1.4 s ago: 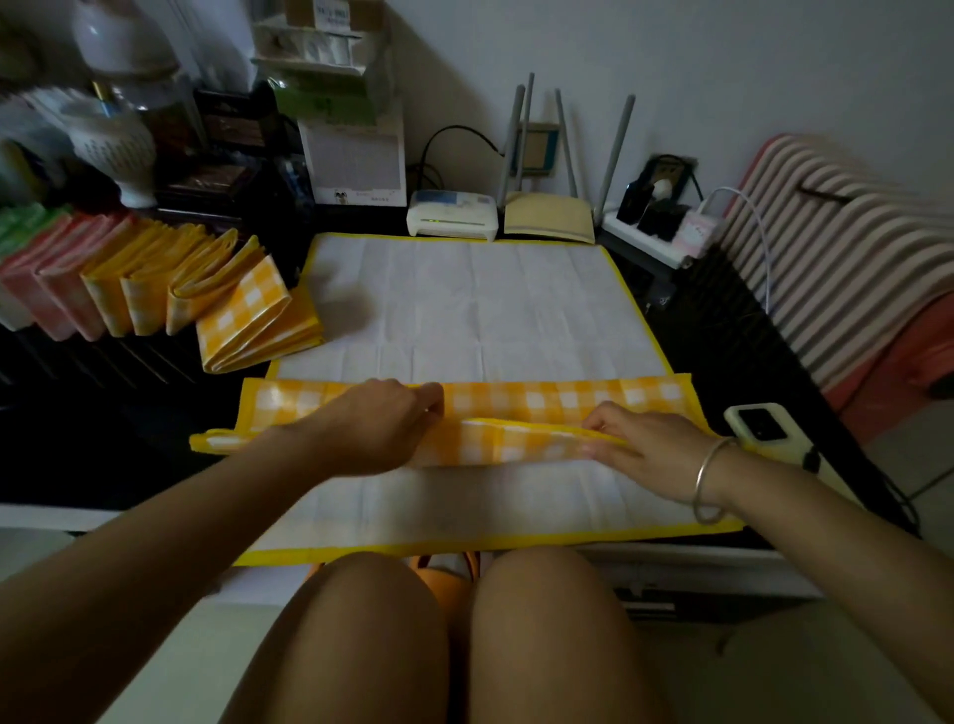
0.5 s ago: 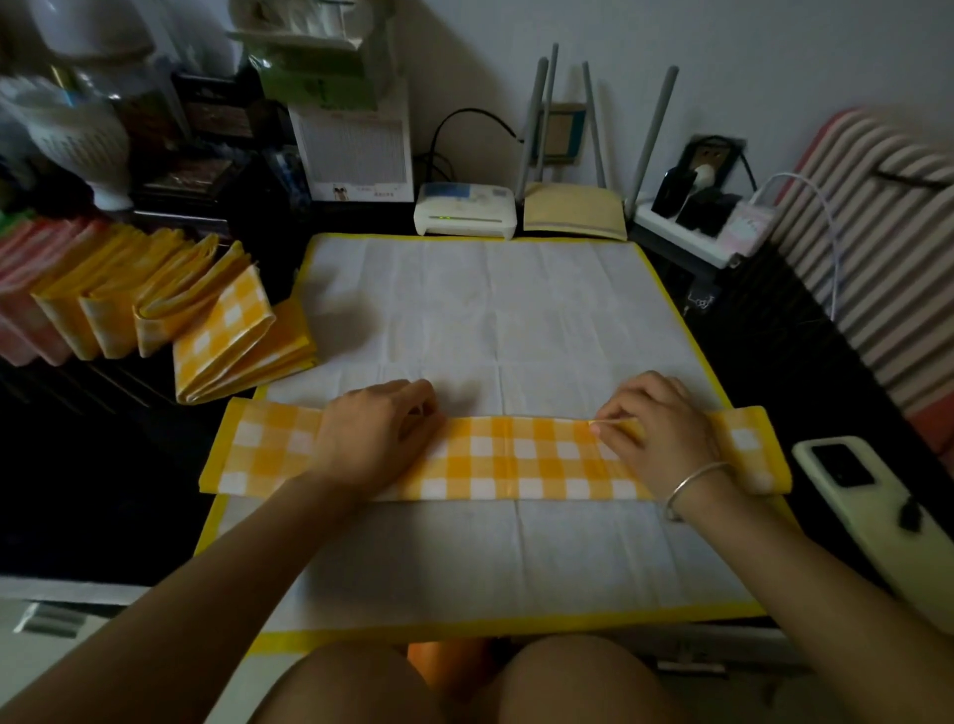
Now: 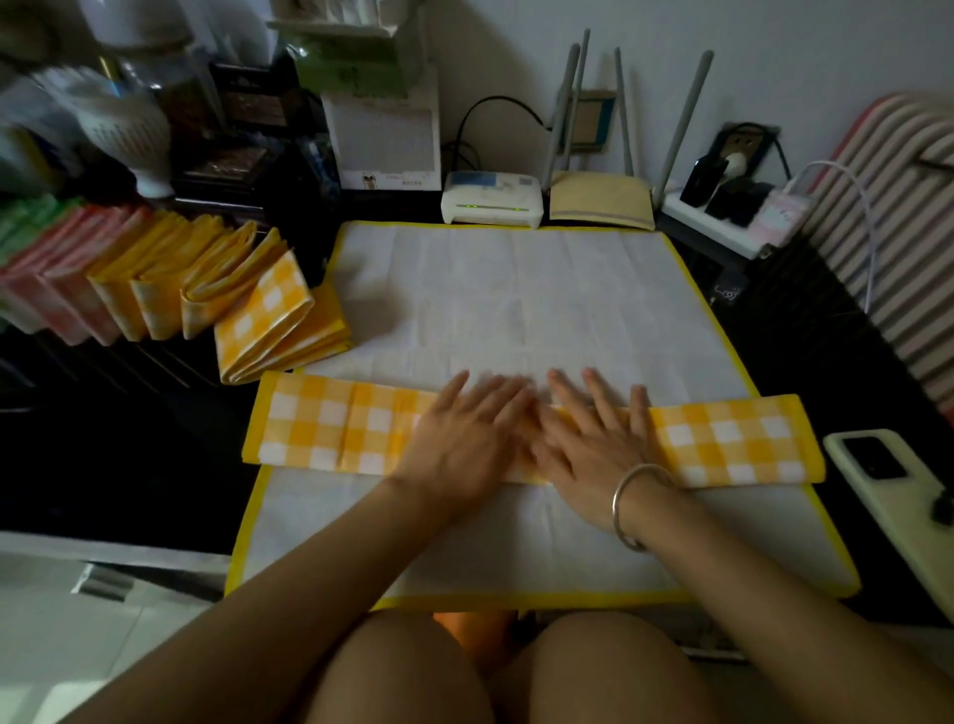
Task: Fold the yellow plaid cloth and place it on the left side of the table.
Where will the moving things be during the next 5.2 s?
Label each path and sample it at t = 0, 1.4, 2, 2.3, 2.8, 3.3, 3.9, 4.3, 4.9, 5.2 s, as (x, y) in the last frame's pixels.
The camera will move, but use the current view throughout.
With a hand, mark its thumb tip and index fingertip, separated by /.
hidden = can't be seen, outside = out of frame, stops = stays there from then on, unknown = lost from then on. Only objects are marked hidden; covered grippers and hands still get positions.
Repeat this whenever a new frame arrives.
yellow plaid cloth: (529, 437) (532, 438) (537, 440) (543, 436) (381, 405) (382, 430) (395, 424) stops
left hand: (508, 435)/(518, 396) (497, 467)/(519, 424) (543, 460)/(529, 399) (546, 448)/(524, 412) (288, 439)/(301, 455) (278, 406)/(255, 392) (359, 421)/(369, 369) (377, 433)/(371, 374) (385, 438)/(390, 374) (396, 451)/(393, 377)
right hand: (532, 441)/(524, 394) (699, 484)/(690, 505) (661, 455)/(658, 465) (625, 399)/(622, 429) (435, 439)/(430, 417) (366, 443)/(400, 423) (417, 423)/(415, 369) (421, 403)/(438, 339) (500, 382)/(529, 375) (485, 348)/(486, 368)

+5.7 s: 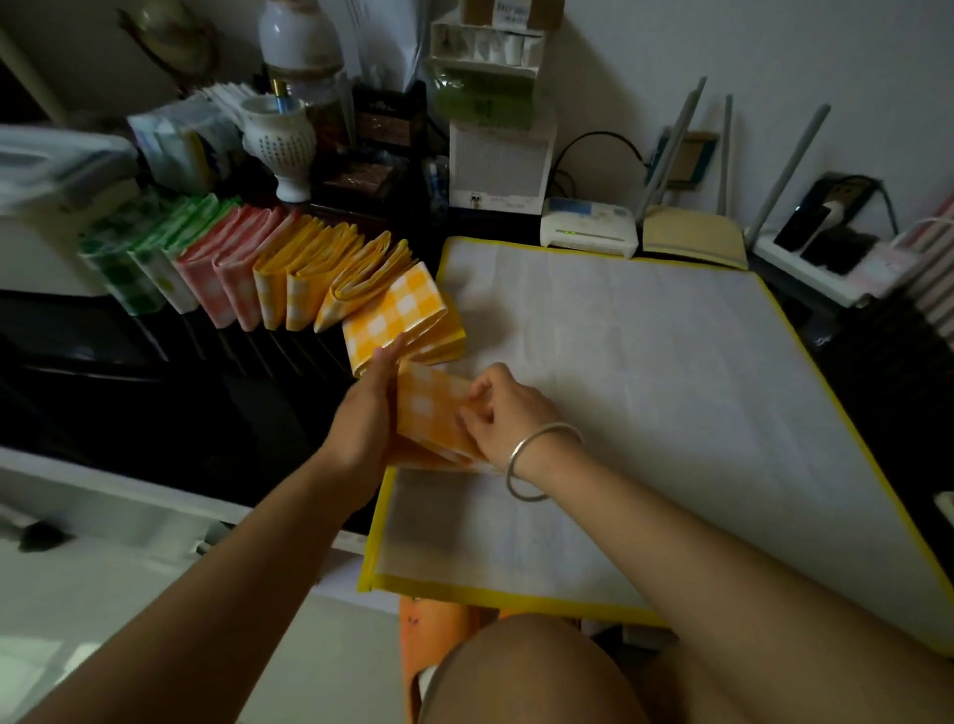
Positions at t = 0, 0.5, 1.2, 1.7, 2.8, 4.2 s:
yellow plaid cloth: (435, 415) (428, 426) (424, 429) (427, 372) (384, 273) (397, 284)
yellow plaid cloth: (401, 319) (401, 319) (393, 328) (411, 295) (363, 295) (399, 290)
left hand: (398, 339)/(427, 343) (418, 415)/(418, 364) (335, 387)/(344, 323) (368, 315)/(379, 277) (334, 299)/(325, 286) (431, 373)/(442, 379)
right hand: (458, 408)/(475, 391) (447, 410)/(467, 366) (434, 425)/(462, 397) (443, 379)/(465, 370) (382, 249)/(422, 249) (435, 269)/(436, 266)

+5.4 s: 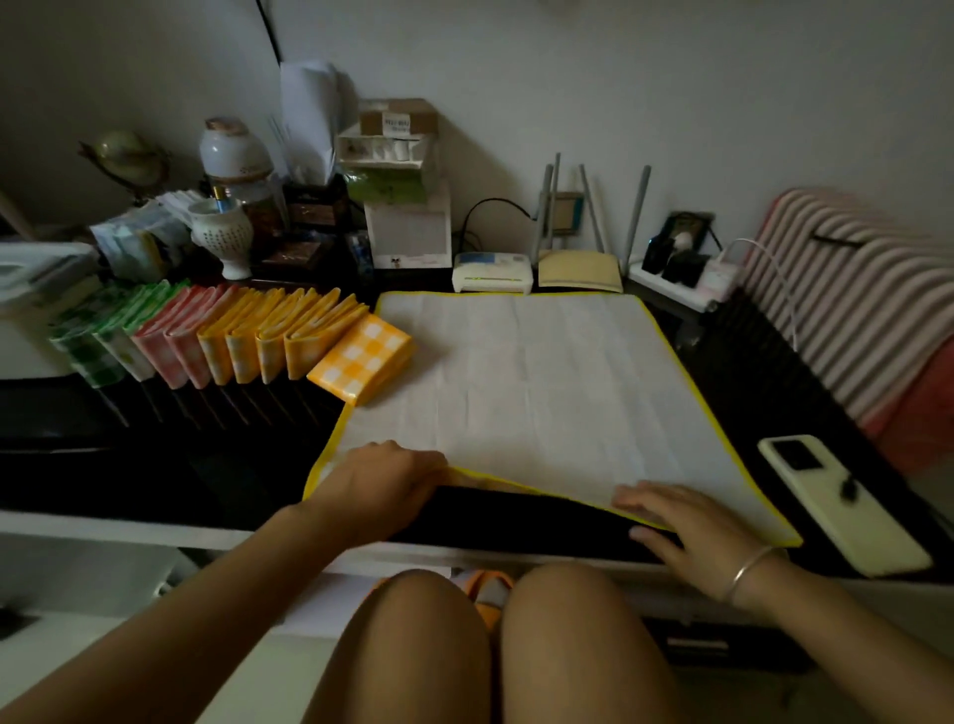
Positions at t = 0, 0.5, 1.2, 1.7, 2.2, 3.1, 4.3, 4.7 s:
yellow plaid cloth: (362, 358) (362, 358) (308, 443) (292, 427) (285, 433) (274, 396) stops
yellow plaid cloth with white backing: (529, 391) (554, 440) (555, 447) (560, 440) (558, 423) (570, 449) (563, 437) (564, 433)
left hand: (439, 471)/(437, 474) (422, 473)/(395, 475) (380, 447)/(388, 413) (368, 403)/(362, 392) (352, 404)/(350, 389) (375, 397)/(379, 412) (479, 498)/(476, 445) (502, 492)/(470, 445)
right hand: (622, 530)/(612, 504) (676, 481)/(702, 492) (591, 446)/(594, 428) (538, 479)/(552, 445) (531, 437)/(544, 404) (553, 446)/(569, 431) (634, 472)/(644, 430) (635, 436)/(638, 437)

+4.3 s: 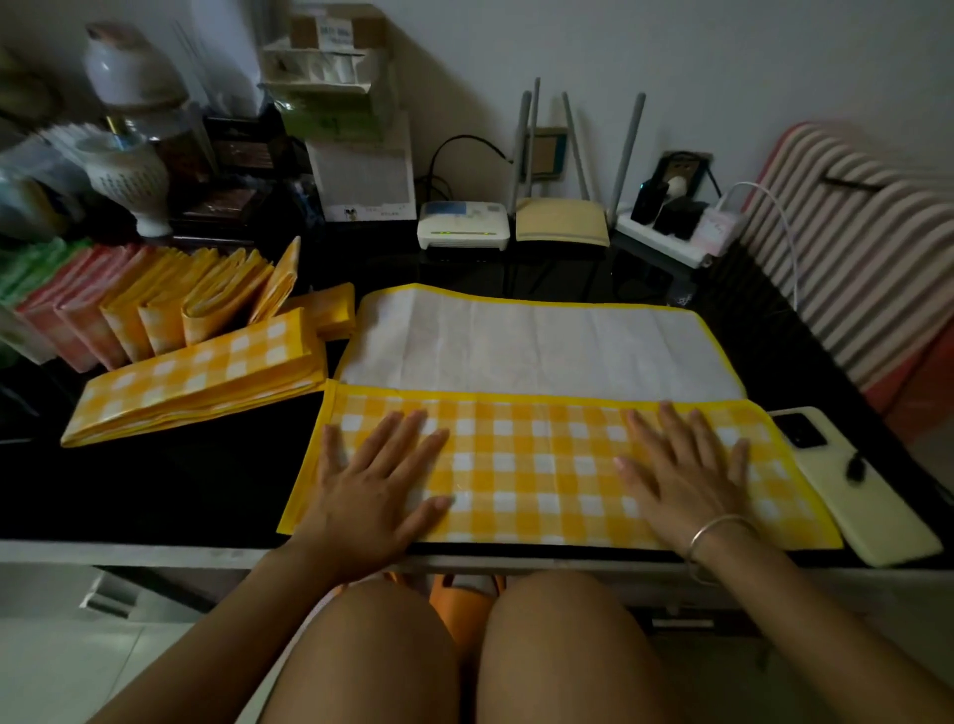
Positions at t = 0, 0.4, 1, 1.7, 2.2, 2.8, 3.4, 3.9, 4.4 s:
yellow plaid cloth with white backing: (544, 411) (548, 405) (538, 409) (544, 405) (552, 410) (543, 409) (542, 408) (537, 435) (551, 449)
left hand: (447, 494)/(444, 430) (472, 493)/(438, 430) (482, 498)/(460, 392) (487, 511)/(432, 405) (423, 467)/(379, 406) (330, 394)/(310, 386) (334, 373)/(325, 385) (323, 397)/(290, 348) (421, 427)/(439, 411)
right hand: (623, 457)/(633, 405) (624, 414)/(626, 413) (528, 305)/(531, 276) (567, 310)/(572, 308) (558, 326)/(555, 316) (590, 268)/(580, 272) (599, 265)/(594, 265) (558, 309)/(538, 292) (768, 363)/(793, 288)

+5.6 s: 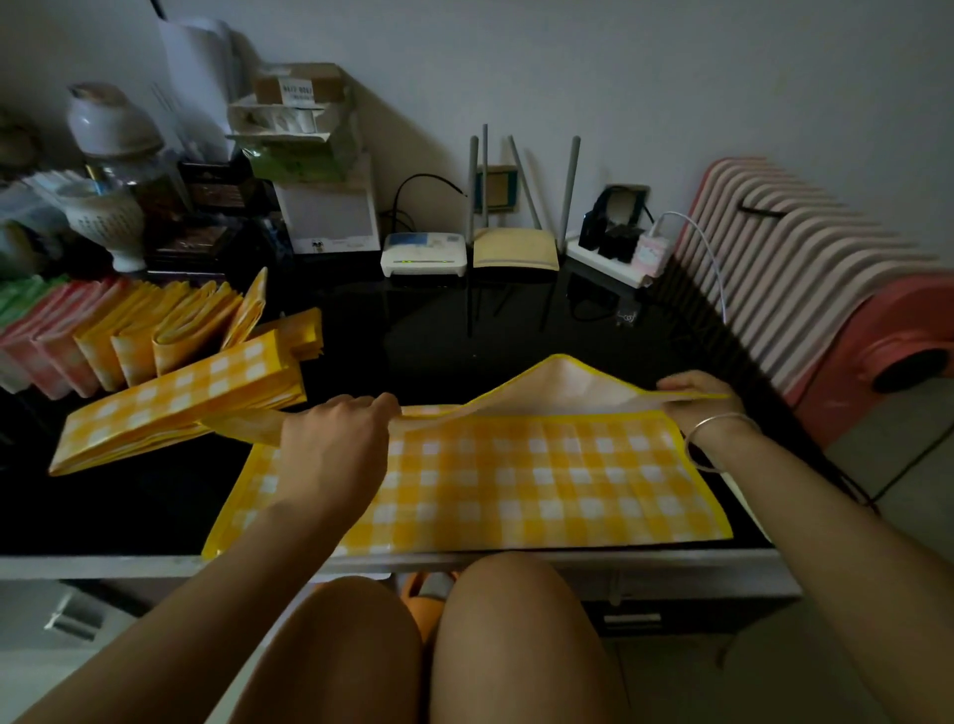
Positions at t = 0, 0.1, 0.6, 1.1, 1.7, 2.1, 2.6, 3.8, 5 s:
yellow plaid cloth with white backing: (484, 460) (478, 464) (461, 476) (466, 479) (477, 484) (469, 480) (481, 483) (476, 468) (469, 465)
left hand: (360, 438)/(377, 427) (366, 446)/(386, 437) (424, 516)/(398, 494) (434, 510)/(392, 412) (393, 504)/(393, 473) (379, 560)/(385, 532) (377, 574)/(379, 558) (394, 438)/(387, 422) (336, 454)/(337, 405)
right hand: (662, 400)/(652, 394) (682, 402)/(653, 389) (701, 445)/(682, 431) (477, 468)/(477, 420) (581, 454)/(596, 408) (584, 454)/(599, 402) (549, 581)/(523, 521) (531, 438)/(530, 433) (466, 465)/(457, 419)

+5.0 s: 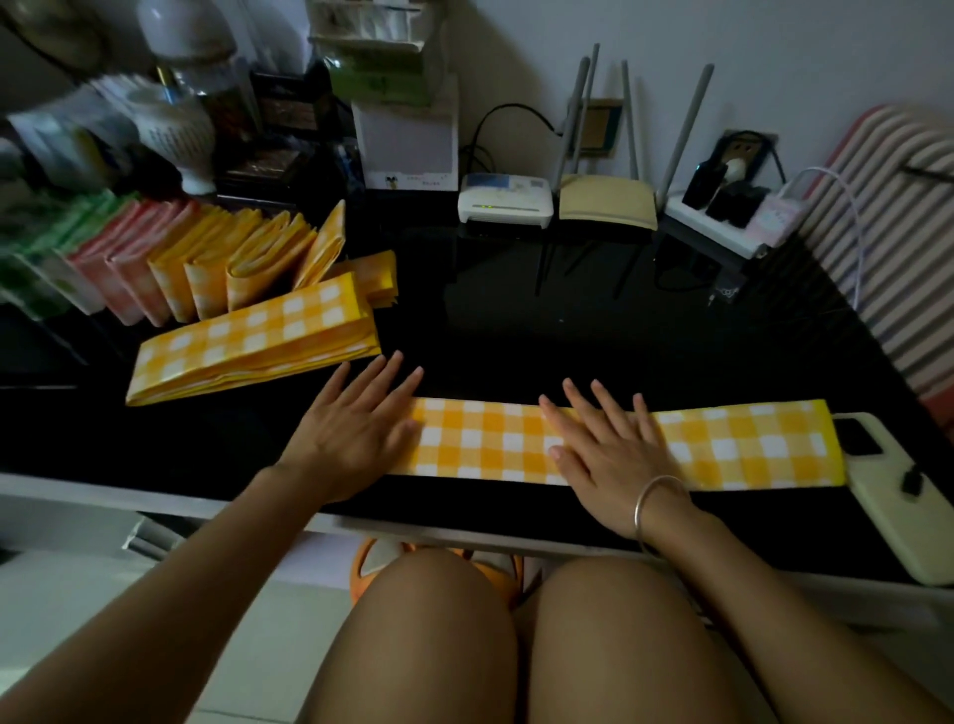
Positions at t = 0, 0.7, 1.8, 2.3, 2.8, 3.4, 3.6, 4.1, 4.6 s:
yellow plaid cloth with white backing: (559, 443) (548, 443) (551, 444) (589, 436) (492, 400) (487, 423) (487, 426) (496, 426) (499, 430)
left hand: (416, 415)/(415, 360) (518, 442)/(508, 415) (552, 458)/(550, 379) (597, 446)/(569, 401) (385, 383)/(395, 419) (415, 378)/(397, 402) (403, 400)/(385, 402) (503, 450)/(512, 381) (497, 440)/(505, 388)
right hand: (558, 444)/(548, 390) (685, 452)/(668, 391) (670, 472)/(659, 482) (656, 428)/(674, 452) (551, 440)/(547, 406) (532, 430)/(528, 365) (525, 432)/(517, 386) (526, 436)/(511, 386) (627, 424)/(655, 400)

